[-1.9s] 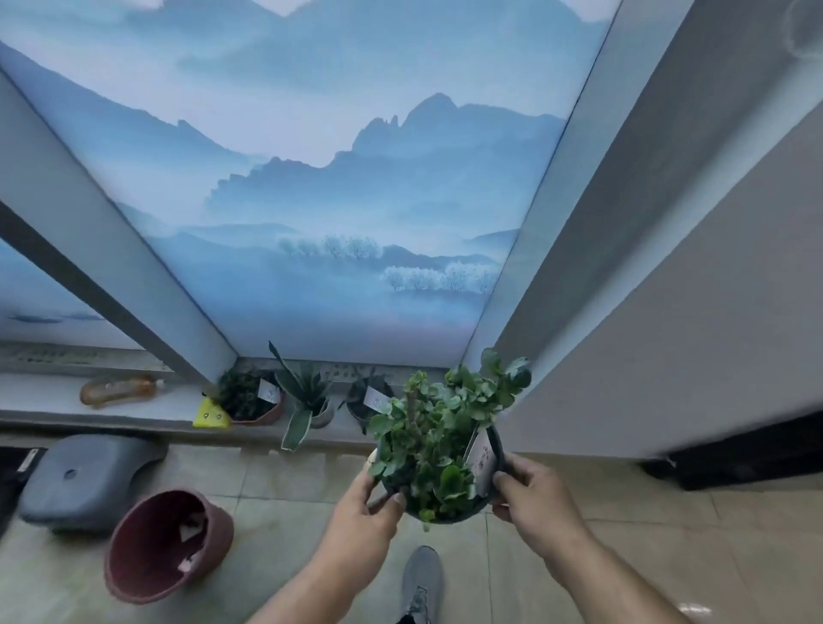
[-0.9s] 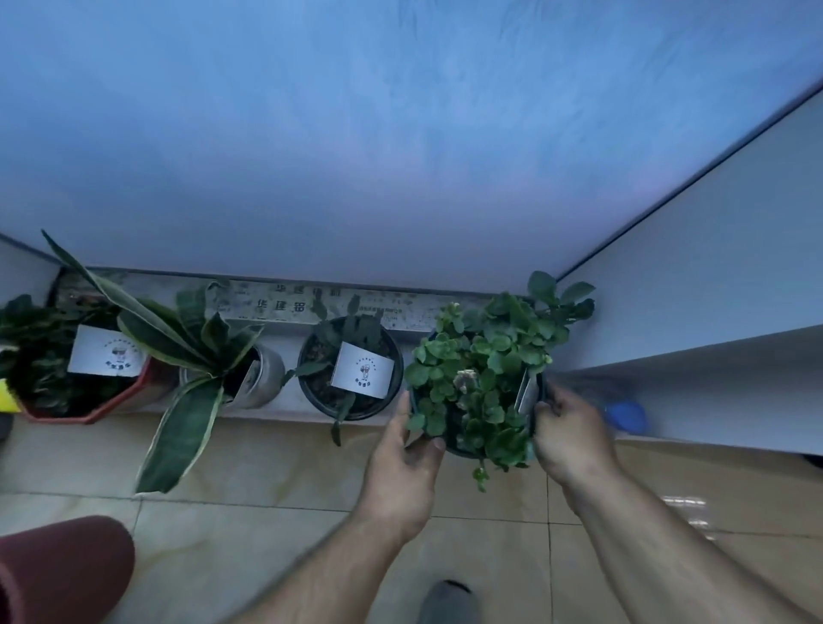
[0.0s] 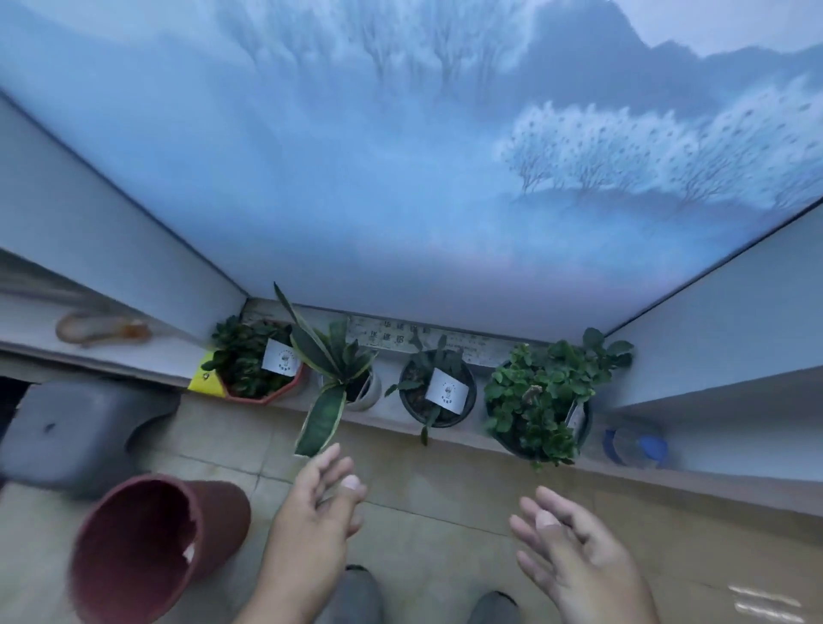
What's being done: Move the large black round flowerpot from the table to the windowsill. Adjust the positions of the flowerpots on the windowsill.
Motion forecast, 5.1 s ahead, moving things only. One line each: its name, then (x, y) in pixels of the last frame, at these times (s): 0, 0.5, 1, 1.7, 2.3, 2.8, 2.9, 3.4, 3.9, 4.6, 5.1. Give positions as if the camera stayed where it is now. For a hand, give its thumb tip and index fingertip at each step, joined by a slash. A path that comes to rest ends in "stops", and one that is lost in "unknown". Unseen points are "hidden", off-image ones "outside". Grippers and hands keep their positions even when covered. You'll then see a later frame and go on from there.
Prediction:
red octagonal flowerpot with plant: (257, 364) (257, 364) (257, 364) (267, 364) (274, 363) (272, 365) stops
left hand: (359, 481)/(350, 445) (208, 523)/(197, 480) (170, 508)/(159, 471) (229, 385)/(222, 377) (233, 388)/(228, 365) (236, 396)/(242, 387) (233, 393)/(237, 382) (233, 392)/(232, 376) (229, 387)/(224, 364) (302, 393)/(317, 384) (306, 399)/(330, 399)
right hand: (542, 521)/(530, 499) (339, 509)/(335, 493) (246, 462)/(250, 448) (279, 387)/(290, 379) (264, 404)/(275, 406) (283, 398)/(282, 399) (276, 399)/(277, 404) (280, 392)/(278, 402) (265, 421)/(270, 414) (373, 381)/(384, 369) (379, 382)/(368, 409)

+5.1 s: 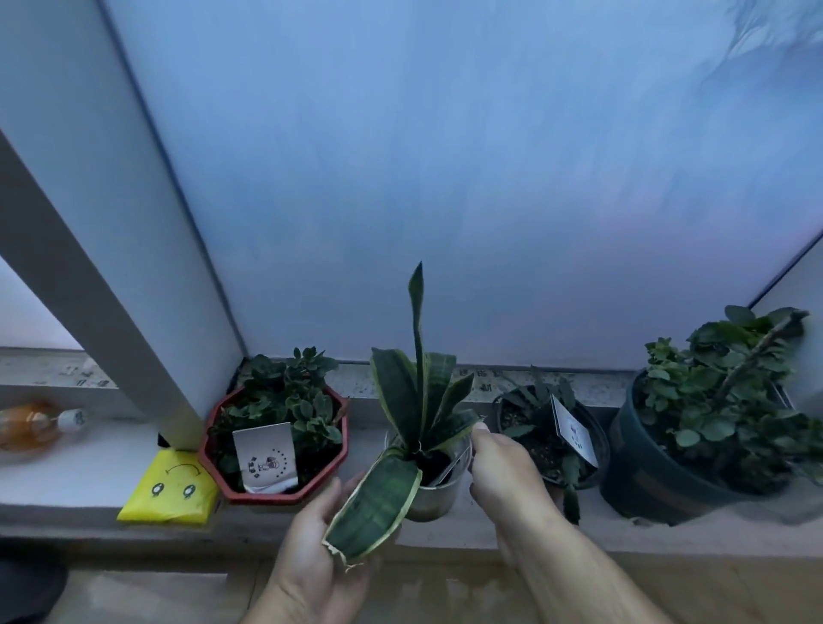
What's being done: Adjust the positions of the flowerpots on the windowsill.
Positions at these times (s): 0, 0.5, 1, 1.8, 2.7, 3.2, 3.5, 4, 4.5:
left hand: (350, 483)/(384, 480) (422, 511)/(417, 523) (420, 508)/(422, 484) (425, 503)/(413, 462) (581, 461)/(555, 420) (577, 478)/(555, 443) (599, 543)/(579, 507) (578, 492)/(542, 475) (553, 475)/(548, 467)
right hand: (480, 419)/(479, 460) (471, 426)/(453, 449) (476, 431)/(472, 456) (481, 433)/(473, 481) outside/(782, 583) (701, 475)/(687, 494) (667, 505)/(639, 503) (636, 469)/(623, 478) (630, 472)/(622, 473)

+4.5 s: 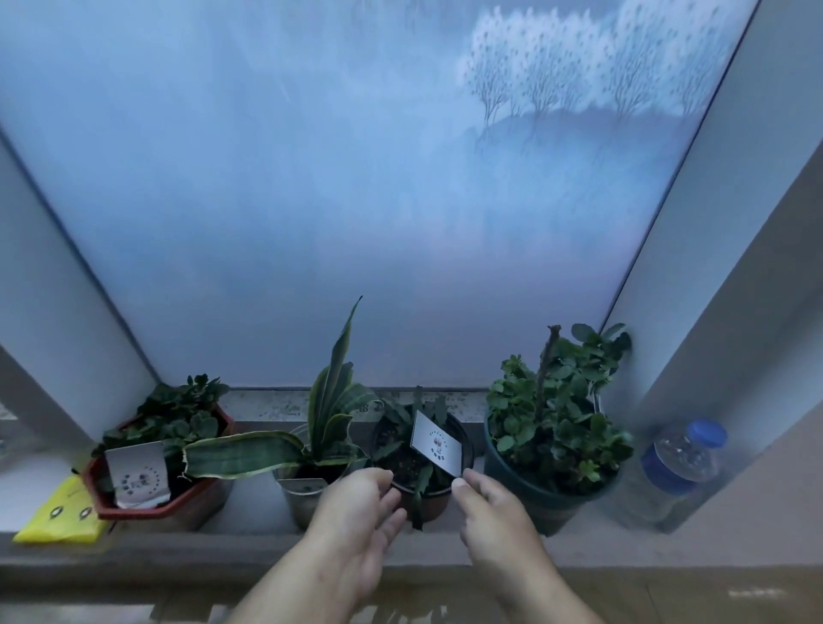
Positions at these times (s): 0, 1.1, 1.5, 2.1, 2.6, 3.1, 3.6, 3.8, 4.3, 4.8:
left hand: (392, 481)/(397, 475) (389, 494)/(397, 472) (423, 504)/(424, 508) (381, 485)/(391, 490) (386, 485)/(387, 488) (447, 491)/(444, 496) (528, 470)/(504, 445) (524, 479)/(508, 443) (522, 475)/(511, 457) (507, 478)/(508, 445)
right hand: (455, 475)/(445, 475) (448, 496)/(439, 508) (460, 488)/(455, 495) (439, 500)/(434, 510) (454, 491)/(451, 495) (504, 494)/(505, 509) (617, 455)/(603, 467) (613, 464)/(603, 469) (611, 466)/(610, 481) (608, 471)/(607, 487)

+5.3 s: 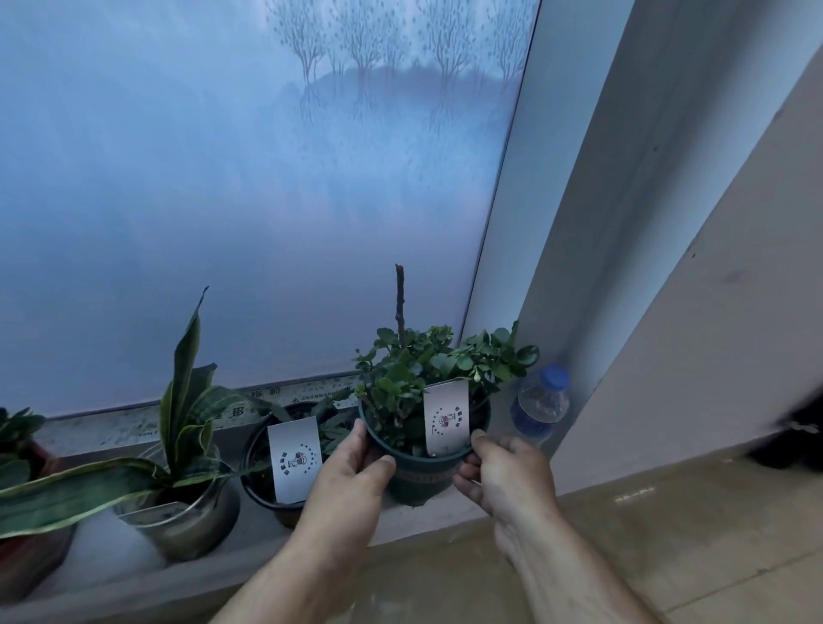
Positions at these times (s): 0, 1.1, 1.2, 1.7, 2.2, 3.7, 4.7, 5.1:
left hand: (387, 465)/(384, 413) (332, 418)/(307, 378) (284, 425)/(261, 384) outside outside outside outside outside
right hand: (471, 431)/(471, 443) (396, 400)/(387, 398) (342, 405)/(335, 396) outside (156, 493)/(154, 483) outside outside outside

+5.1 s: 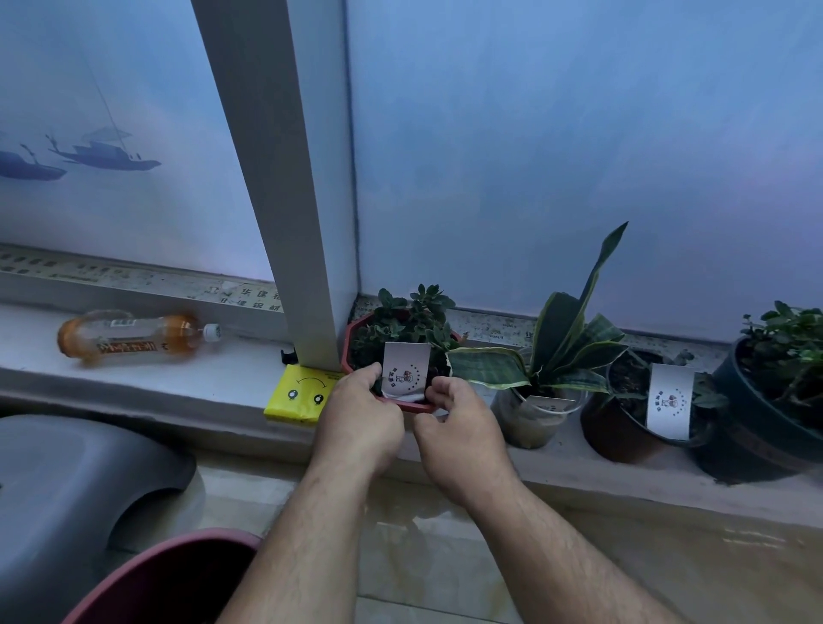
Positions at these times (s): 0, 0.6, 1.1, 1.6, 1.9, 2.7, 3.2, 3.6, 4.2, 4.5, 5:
left hand: (379, 404)/(384, 355) (543, 401)/(533, 357) (560, 427)/(541, 371) (562, 425)/(547, 371) (554, 423)/(544, 370) (552, 429)/(544, 372) (546, 426)/(540, 370) (549, 414)/(545, 357) (676, 455)/(685, 409) (676, 459)/(688, 408) (674, 463)/(678, 410)
right hand: (423, 412)/(431, 371) (639, 465)/(631, 419) (606, 432)/(596, 379) (598, 434)/(588, 384) (595, 428)/(589, 379) (599, 440)/(586, 385) (598, 434)/(586, 382) (614, 425)/(605, 374) (733, 436)/(724, 405) (715, 441)/(704, 408) (721, 439)/(709, 408)

